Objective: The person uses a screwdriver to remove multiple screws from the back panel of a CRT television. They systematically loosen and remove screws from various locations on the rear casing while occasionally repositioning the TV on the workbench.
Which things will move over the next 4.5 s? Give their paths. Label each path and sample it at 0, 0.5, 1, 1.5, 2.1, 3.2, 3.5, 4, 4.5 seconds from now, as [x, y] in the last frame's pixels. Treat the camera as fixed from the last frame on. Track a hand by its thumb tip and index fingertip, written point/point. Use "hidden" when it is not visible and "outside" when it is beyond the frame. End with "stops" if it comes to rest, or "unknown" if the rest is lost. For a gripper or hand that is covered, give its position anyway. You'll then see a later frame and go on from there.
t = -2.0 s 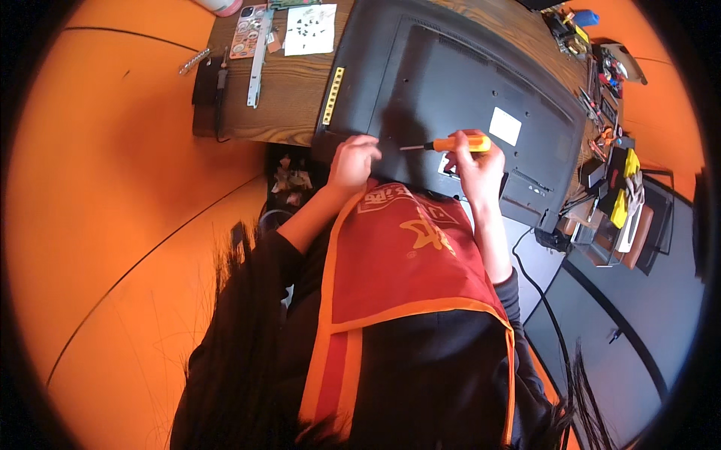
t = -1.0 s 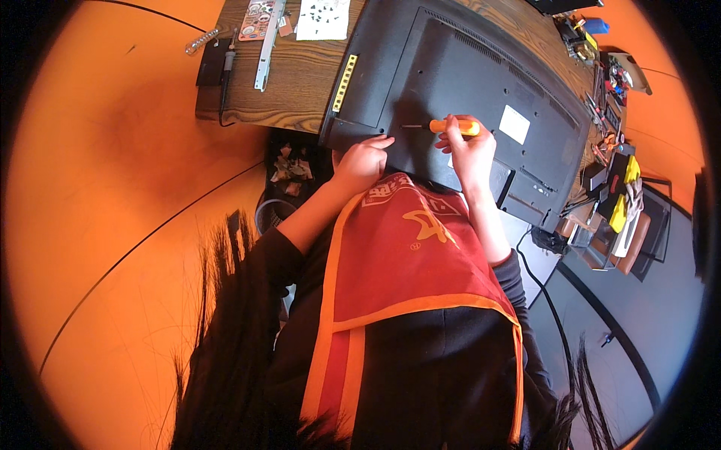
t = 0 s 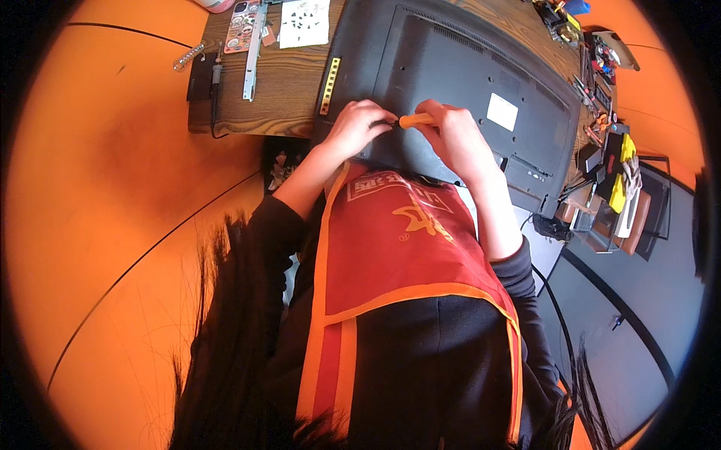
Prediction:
orange-handled screwdriver: [410, 120] [424, 121] [408, 122] [402, 120] [406, 113] [425, 100] [434, 96] [448, 126] [408, 117]
small black screw: hidden hidden hidden hidden hidden [387, 112] [369, 86] [292, 43] hidden
left hand: [390, 128]/[392, 120] [375, 124]/[382, 122] [378, 127]/[383, 122] [394, 128]/[395, 119] [392, 123]/[394, 113] [390, 120]/[384, 112] [365, 84]/[362, 80] [293, 46]/[292, 36] [327, 154]/[333, 136]
right hand: [418, 122]/[422, 113] [436, 120]/[439, 113] [416, 128]/[411, 117] [403, 120]/[413, 113] [408, 115]/[411, 103] [448, 95]/[445, 91] [458, 103]/[457, 96] [475, 135]/[471, 132] [431, 112]/[430, 110]

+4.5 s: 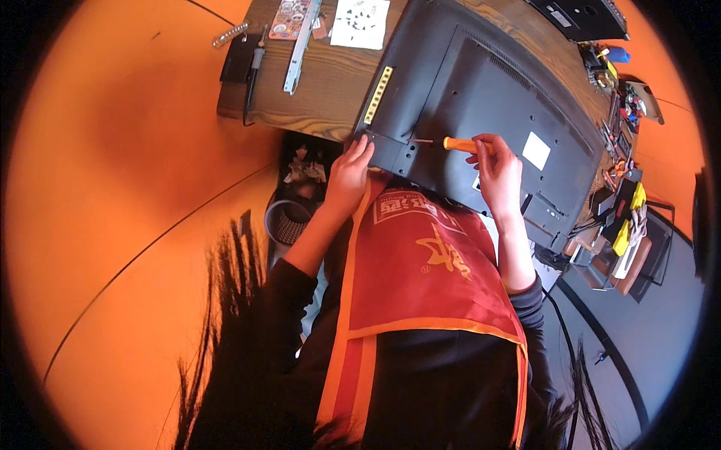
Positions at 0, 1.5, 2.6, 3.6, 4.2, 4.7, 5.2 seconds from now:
orange-handled screwdriver: [454, 144] [426, 167] [421, 168] [433, 180] [427, 174] hidden hidden
left hand: [362, 162]/[370, 145] [368, 164]/[374, 154] [415, 171]/[422, 161] [423, 187]/[428, 166] [420, 183]/[417, 172] [443, 174]/[439, 169] [418, 202]/[426, 186]
right hand: [477, 143]/[475, 141] [429, 178]/[439, 176] [432, 195]/[429, 179] [435, 212]/[437, 181] [425, 202]/[442, 190] [418, 184]/[420, 184] [407, 214]/[417, 205]

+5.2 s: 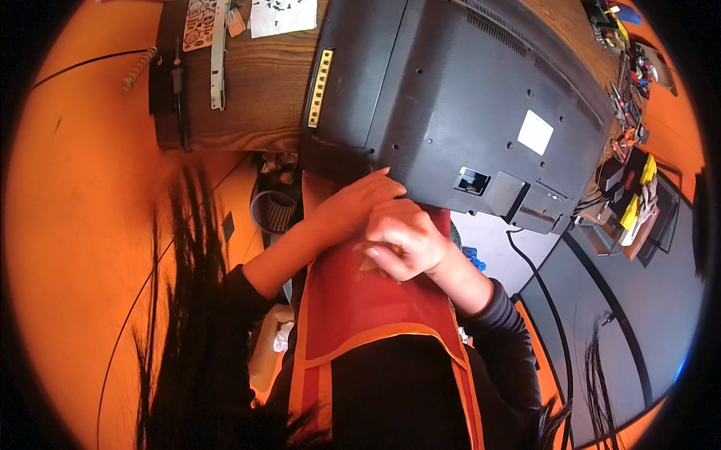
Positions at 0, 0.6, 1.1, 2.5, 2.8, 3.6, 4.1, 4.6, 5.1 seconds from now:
orange-handled screwdriver: hidden [385, 197] [388, 199] [378, 188] [363, 189] [583, 390] [622, 279] [601, 216] [611, 181]
left hand: [387, 214]/[396, 195] [382, 200]/[389, 180] [387, 192]/[387, 177] [371, 185]/[376, 177] [360, 176]/[354, 172] [406, 183]/[419, 176] [509, 183]/[520, 162] [508, 196]/[530, 142] [507, 201]/[534, 154]
right hand: [366, 250]/[375, 243] [400, 239]/[393, 202] [406, 244]/[407, 204] [386, 226]/[389, 216] [357, 225]/[358, 212] [571, 427]/[558, 449] [614, 296]/[623, 294] [599, 219]/[604, 220] [615, 190]/[615, 195]

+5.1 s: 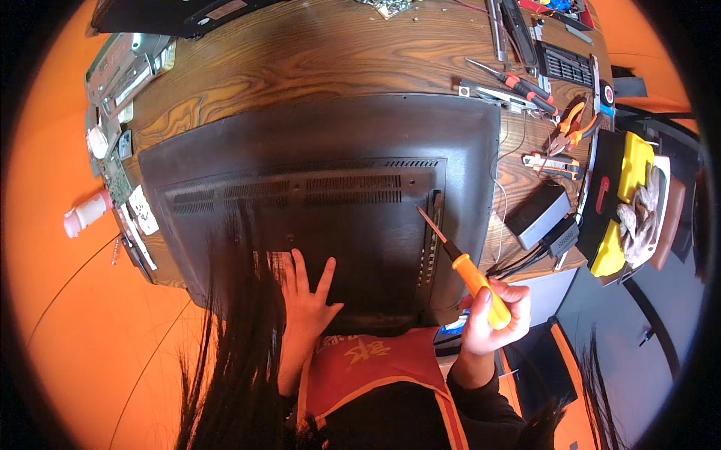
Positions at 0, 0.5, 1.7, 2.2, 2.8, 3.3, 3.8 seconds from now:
orange-handled screwdriver: [466, 269] [433, 279] [433, 355] [412, 390] [412, 361] stops
left hand: [339, 305]/[333, 260] [325, 293]/[336, 257] [321, 279]/[341, 242] [321, 264]/[340, 233] [330, 245]/[346, 221] [344, 287]/[354, 275] [362, 321]/[369, 307]
right hand: [470, 288]/[485, 288] [430, 299]/[453, 297] [428, 368]/[447, 369] [408, 398]/[422, 399] [408, 365]/[420, 359] [409, 367]/[420, 357] [412, 363]/[419, 367]

